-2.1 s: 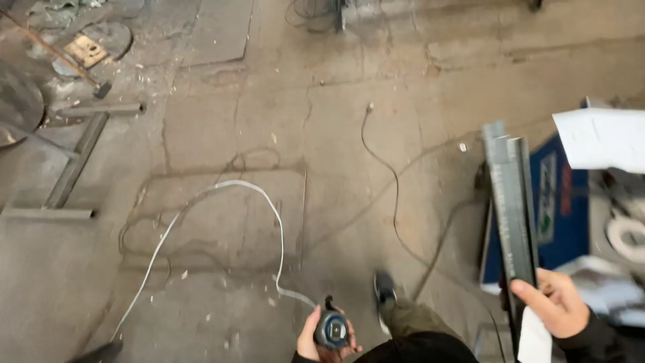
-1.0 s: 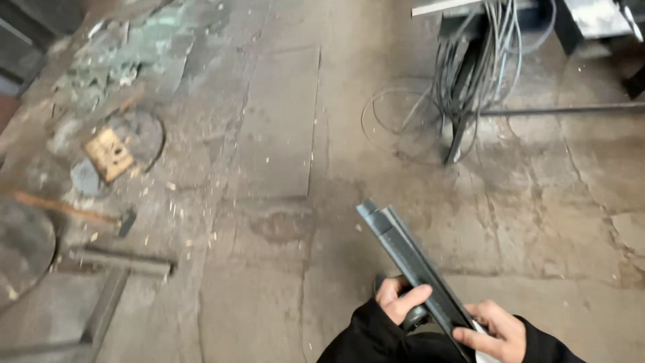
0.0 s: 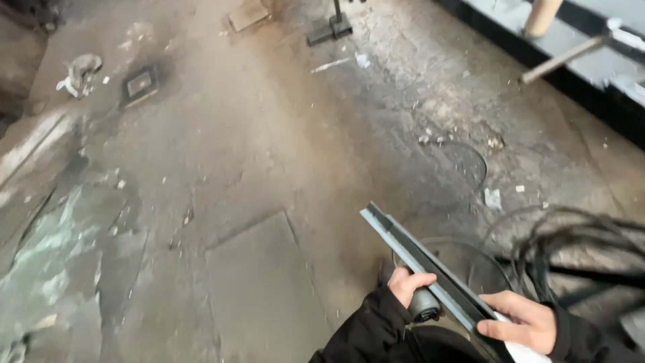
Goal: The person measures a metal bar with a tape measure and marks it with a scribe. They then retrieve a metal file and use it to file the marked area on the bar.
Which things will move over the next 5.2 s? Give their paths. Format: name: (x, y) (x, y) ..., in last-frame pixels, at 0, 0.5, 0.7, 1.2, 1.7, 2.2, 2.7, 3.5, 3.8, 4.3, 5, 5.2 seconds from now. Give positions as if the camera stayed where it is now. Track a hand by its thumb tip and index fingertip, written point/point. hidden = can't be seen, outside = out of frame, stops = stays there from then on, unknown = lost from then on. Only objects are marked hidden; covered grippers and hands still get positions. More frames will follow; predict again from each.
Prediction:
tape measure: (423, 305) (359, 87) (352, 35) outside outside outside outside outside outside outside outside outside
short steel angle bar: (418, 267) (370, 94) (370, 49) outside outside outside outside outside outside outside outside outside
short steel angle bar: (443, 274) (390, 84) (395, 27) outside outside outside outside outside stops
white sheet of paper: (524, 349) (439, 137) (427, 79) (443, 5) (427, 11) (421, 4) outside hidden hidden hidden (469, 61) (462, 12)
left hand: (428, 276)/(434, 278) (364, 66)/(366, 76) (357, 17)/(360, 27) outside outside outside outside outside outside outside outside outside
right hand: (489, 333)/(478, 306) (410, 106)/(407, 103) (407, 50)/(402, 55) outside outside outside outside outside outside outside (502, 21)/(502, 36) outside

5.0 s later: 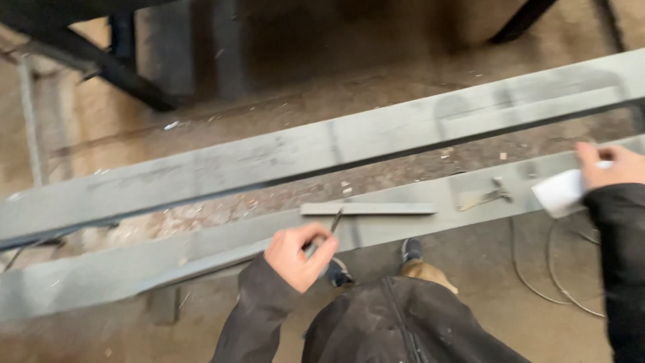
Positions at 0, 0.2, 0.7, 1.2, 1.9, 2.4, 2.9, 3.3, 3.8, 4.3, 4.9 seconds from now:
tape measure: (310, 252) (369, 263) (499, 258) (489, 247) (433, 252) (390, 271) (406, 244) (434, 242) (463, 259) (461, 236) (458, 234)
short steel angle bar: (207, 266) (207, 266) (207, 266) (207, 266) (218, 257) (222, 245) (213, 249) stops
short steel angle bar: (368, 209) (368, 209) (368, 209) (367, 206) (390, 206) (390, 206) (390, 206) (390, 206) (390, 206) hidden hidden
short steel angle bar: hidden hidden hidden hidden (214, 257) (216, 245) (206, 246) (323, 200) (388, 205) (396, 205) (387, 207)
white sheet of paper: (560, 192) (543, 183) stops
left hand: (331, 244)/(330, 244) (387, 260)/(386, 259) (516, 229)/(474, 198) (361, 210)/(363, 209) (200, 283)/(189, 269) (188, 255)/(183, 251) (206, 239)/(206, 240) (318, 200)/(316, 200) (386, 205)/(388, 206) (363, 216)/(349, 207) (332, 233)/(309, 222)
right hand: (582, 144)/(595, 153) (565, 138)/(584, 128) (468, 267)/(470, 222) (474, 263)/(485, 239) (419, 269)/(417, 238) (377, 288)/(376, 256) (390, 256)/(394, 226) (416, 253)/(419, 222) (450, 269)/(450, 239) (447, 249)/(459, 196) (446, 240)/(454, 196)

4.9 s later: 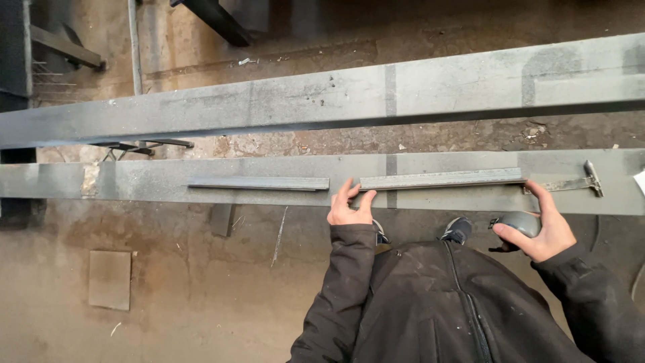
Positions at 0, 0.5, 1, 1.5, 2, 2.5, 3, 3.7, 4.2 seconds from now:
tape measure: (518, 226) (518, 227) (527, 232) (486, 250) (566, 227) (559, 184) (560, 187) (561, 182) (566, 179)
left hand: (373, 195)/(351, 179) (371, 193)/(349, 179) (367, 199)/(347, 184) (470, 248)/(464, 228) (334, 209)/(344, 214) (351, 179)/(350, 176) (354, 180)/(354, 173) stops
right hand: (501, 229)/(526, 183) (497, 234)/(524, 185) (502, 238)/(535, 189) (466, 263)/(488, 215) (534, 252)/(552, 198) (547, 177)/(552, 171) (548, 177)/(555, 168) (546, 180)/(561, 164) (547, 195)/(559, 162)

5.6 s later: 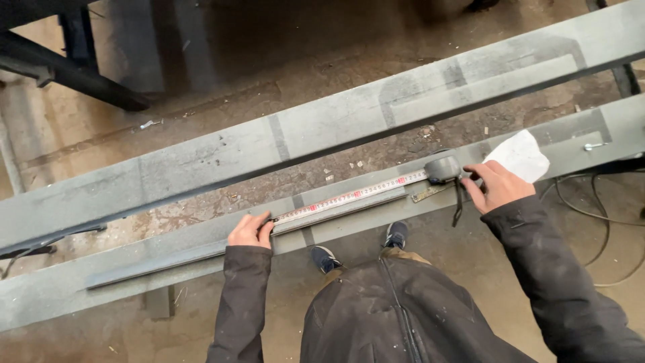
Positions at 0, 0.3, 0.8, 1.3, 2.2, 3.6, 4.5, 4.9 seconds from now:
tape measure: (442, 169) (442, 174) (441, 171) (429, 172) (402, 177) (408, 171) (399, 179) (416, 178)
short steel angle bar: (341, 210) (341, 210) (341, 210) (341, 210) (341, 210) (341, 210) (346, 220) (350, 220)
T-shaped metal scribe gauge: (443, 189) (442, 189) (393, 208) (291, 248) (206, 234) (362, 211) hidden hidden
left hand: (268, 225)/(267, 214) (272, 224)/(270, 213) (284, 217)/(281, 209) (285, 219)/(282, 209) (284, 217)/(283, 219) (274, 225)/(277, 219) (267, 224)/(269, 220) (266, 226)/(268, 222)
right hand: (469, 180)/(470, 166) (471, 186)/(481, 184) unknown

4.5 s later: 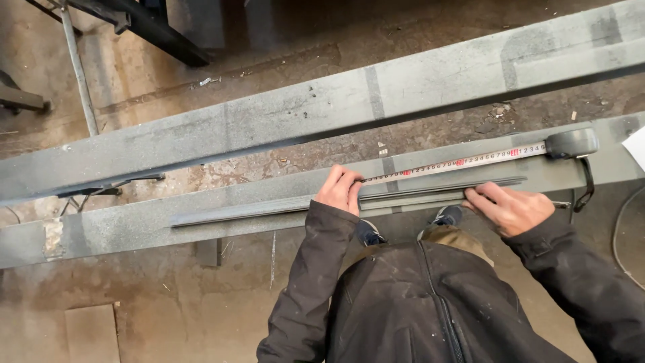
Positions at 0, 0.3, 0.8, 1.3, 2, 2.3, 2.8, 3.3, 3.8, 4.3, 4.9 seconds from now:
tape measure: (571, 143) (567, 146) (578, 188) (568, 178) (569, 169) (571, 165) (559, 163) (563, 159) (554, 162) (581, 159) (581, 159)
short steel angle bar: (441, 192) (443, 193) (443, 193) (443, 193) (442, 177) stops
T-shaped metal scribe gauge: hidden hidden hidden hidden hidden hidden hidden hidden hidden (505, 221) (441, 234)
left hand: (357, 186)/(360, 182) (357, 187)/(361, 184) (361, 224)/(364, 218) (365, 205)/(365, 196) (371, 202)/(362, 178) (368, 196)/(360, 179) (362, 188)/(361, 180) (365, 190)/(363, 181) (365, 190)/(363, 181) (366, 192)/(356, 172) (429, 241)/(426, 248)
right hand: (476, 196)/(477, 183) (542, 151)/(573, 111) (562, 187)/(579, 172) (563, 171)/(575, 167) (567, 163)/(573, 155) (563, 166)/(565, 166) (554, 152)/(557, 153) (562, 143)/(567, 147) (553, 153)/(566, 142) (493, 230)/(506, 179) (440, 240)/(437, 219)

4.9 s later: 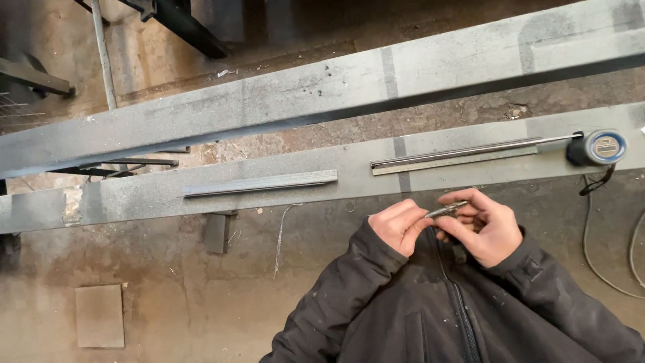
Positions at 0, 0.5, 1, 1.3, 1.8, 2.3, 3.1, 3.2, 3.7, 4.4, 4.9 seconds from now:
T-shaped metal scribe gauge: (446, 211) (435, 184) (425, 173) (449, 178) (522, 178) (514, 180) (443, 183) (427, 180) (412, 176) (410, 175) (407, 172)
left hand: (434, 214)/(430, 223) (382, 165)/(383, 152) (384, 165)/(383, 156) (378, 168)/(382, 150) (372, 171)/(376, 151) (371, 172)/(373, 150) (378, 166)/(377, 160) (379, 164)/(379, 159) (378, 164)/(378, 155) stops
right hand: (446, 218)/(443, 198) (426, 183)/(422, 173) (415, 169)/(415, 160) (438, 173)/(440, 170) (511, 172)/(538, 152) (503, 173)/(534, 151) (436, 180)/(436, 169) (420, 175)/(419, 165) (403, 170)/(404, 161) stops

